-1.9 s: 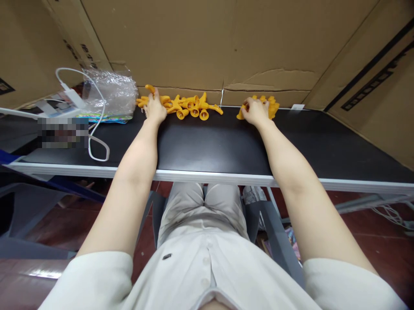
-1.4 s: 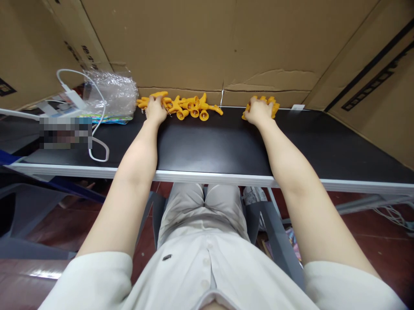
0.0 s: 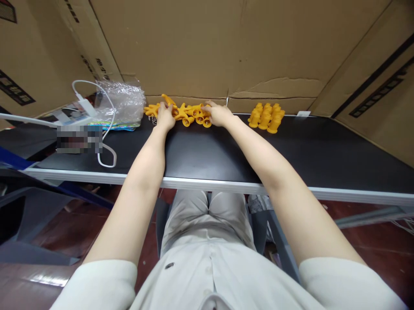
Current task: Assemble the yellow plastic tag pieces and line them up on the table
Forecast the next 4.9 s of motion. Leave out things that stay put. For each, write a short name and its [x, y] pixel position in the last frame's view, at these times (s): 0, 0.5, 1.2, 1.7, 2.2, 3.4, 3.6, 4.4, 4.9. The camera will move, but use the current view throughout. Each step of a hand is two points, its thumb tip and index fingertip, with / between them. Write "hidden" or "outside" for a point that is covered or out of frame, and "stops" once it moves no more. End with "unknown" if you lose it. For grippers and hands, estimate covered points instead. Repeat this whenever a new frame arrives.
yellow T-handle corkscrew: [218, 115] [214, 114] [221, 99] [219, 102] [211, 103] [207, 111] [208, 111] [211, 115] [210, 117]
yellow flared plastic sleeve: [207, 121] [220, 111] [236, 107] [234, 108] [227, 107] [221, 114] [221, 115] [225, 111] [226, 116]
left hand: [175, 118]/[174, 106] [174, 117]/[173, 107] [170, 116]/[171, 107] [179, 119]/[176, 110] [209, 116]/[213, 101] [202, 116]/[207, 105] [202, 116]/[207, 105] [211, 119]/[208, 116] [207, 123]/[208, 117]
right hand: [211, 118]/[201, 109] [221, 114]/[217, 102] [237, 109]/[231, 104] [229, 109]/[228, 104] [227, 109]/[219, 104] [221, 116]/[217, 107] [219, 117]/[217, 113] [228, 107]/[221, 107] [224, 113]/[220, 111]

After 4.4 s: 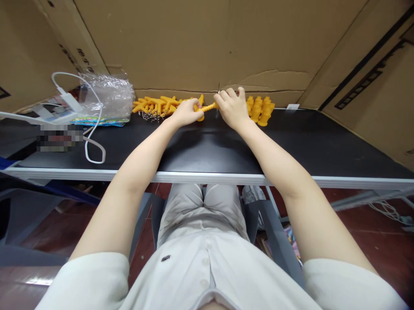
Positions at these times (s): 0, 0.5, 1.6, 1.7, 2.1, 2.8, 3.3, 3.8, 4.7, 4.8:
yellow T-handle corkscrew: [203, 108] [203, 110] [169, 88] [168, 85] [151, 80] [156, 99] [164, 99] [164, 99] hidden hidden
yellow flared plastic sleeve: [217, 104] [218, 110] [240, 113] [241, 116] [244, 116] [245, 116] [246, 116] [246, 116] hidden hidden
yellow T-handle corkscrew: hidden hidden hidden hidden hidden hidden hidden [204, 106] [217, 89] [208, 89]
yellow flared plastic sleeve: hidden hidden hidden hidden hidden hidden hidden [214, 110] [228, 99] [223, 98]
left hand: [203, 113]/[201, 110] [200, 116]/[200, 110] [176, 90]/[174, 91] [175, 88]/[174, 89] [158, 88]/[157, 83] [164, 109]/[161, 102] [171, 109]/[168, 104] [168, 109]/[167, 105] [177, 113]/[171, 99] [189, 109]/[189, 86]
right hand: [220, 100]/[213, 101] [216, 106]/[213, 105] [235, 105]/[237, 104] [238, 111]/[239, 107] [243, 114]/[247, 109] [228, 117]/[228, 110] [201, 124]/[196, 110] [212, 118]/[212, 112] [226, 97]/[229, 96] [224, 102]/[224, 93]

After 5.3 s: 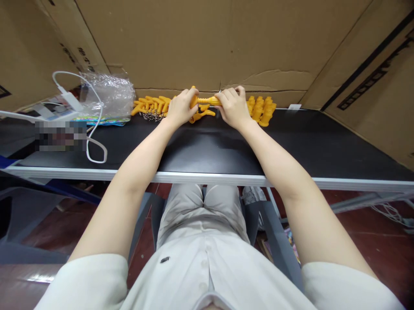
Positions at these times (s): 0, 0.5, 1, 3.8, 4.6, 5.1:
yellow T-handle corkscrew: [197, 99] [201, 109] [204, 107] [157, 96] [162, 97] [162, 97]
yellow flared plastic sleeve: [215, 101] [215, 105] [216, 108] [241, 112] stops
left hand: [194, 107]/[199, 96] [207, 116]/[200, 114] [200, 114]/[202, 103] [176, 108]/[170, 106] [175, 106]/[163, 101] [174, 108]/[165, 99]
right hand: [215, 103]/[212, 97] [220, 100]/[212, 104] [216, 112]/[211, 108] [233, 110]/[240, 98] [208, 122]/[203, 111] [193, 117]/[191, 116]

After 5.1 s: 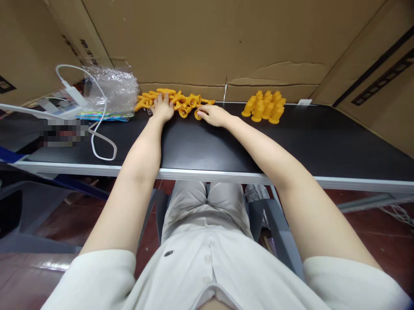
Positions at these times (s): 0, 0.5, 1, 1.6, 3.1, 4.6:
yellow T-handle corkscrew: [215, 108] [217, 108] [219, 102] [204, 86] [204, 102] [196, 94]
yellow flared plastic sleeve: [199, 114] [227, 111] [231, 106] [220, 95] [217, 103] [245, 84]
left hand: [179, 104]/[169, 94] [160, 99]/[150, 93] [157, 100]/[152, 102] [204, 107]/[208, 83] [201, 108]/[203, 101] [194, 105]/[195, 104]
right hand: [199, 113]/[196, 112] [226, 115]/[224, 108] [224, 105]/[233, 101] [219, 99]/[218, 92] [218, 107]/[215, 102] [244, 79]/[237, 84]

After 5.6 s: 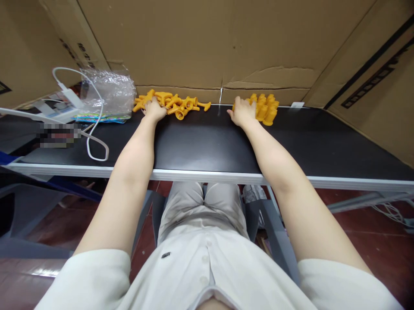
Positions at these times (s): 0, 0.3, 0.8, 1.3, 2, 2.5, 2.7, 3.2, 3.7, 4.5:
yellow T-handle corkscrew: [148, 97] [147, 95] [149, 96] [154, 93] [157, 91] [159, 91] [159, 90] [159, 90] [159, 90] hidden
left hand: [173, 102]/[159, 107] [170, 100]/[161, 104] [173, 102]/[163, 101] [169, 107]/[162, 93] [175, 102]/[166, 97] [175, 109]/[172, 98] [173, 109]/[172, 96] [179, 102]/[177, 97] [190, 110]/[180, 108] [197, 97]/[190, 89]
right hand: [229, 110]/[234, 102] [233, 113]/[236, 102] [237, 109]/[238, 105] [235, 111]/[237, 104] [239, 113]/[240, 99] [234, 112]/[234, 101] [235, 113]/[234, 103] [230, 113]/[232, 104] [232, 115]/[232, 105] [220, 100]/[217, 103]

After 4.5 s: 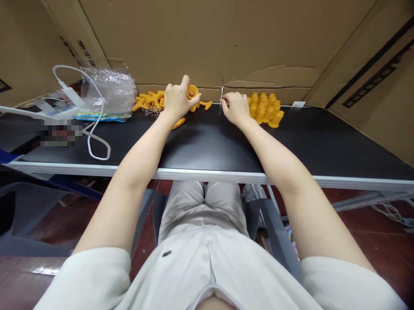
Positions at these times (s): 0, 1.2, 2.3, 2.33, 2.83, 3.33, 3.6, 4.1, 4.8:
yellow T-handle corkscrew: hidden [191, 95] [199, 104] [199, 104] [199, 103] [204, 106] [206, 111] [190, 86] [151, 84]
yellow flared plastic sleeve: [192, 92] [209, 102] [213, 106] [213, 106] [213, 104] [218, 99] [224, 90] [241, 109] [244, 114]
left hand: [198, 96]/[190, 87] [191, 100]/[192, 85] [196, 110]/[200, 100] [196, 110]/[200, 100] [196, 109]/[200, 99] [204, 110]/[202, 109] [210, 115]/[207, 121] [195, 92]/[194, 97] [176, 89]/[158, 81]
right hand: [221, 99]/[218, 102] [200, 92]/[207, 102] [212, 110]/[210, 106] [213, 110]/[210, 106] [213, 109]/[209, 103] [219, 96]/[211, 98] [223, 89]/[217, 93] [232, 98]/[239, 104] [239, 110]/[242, 104]

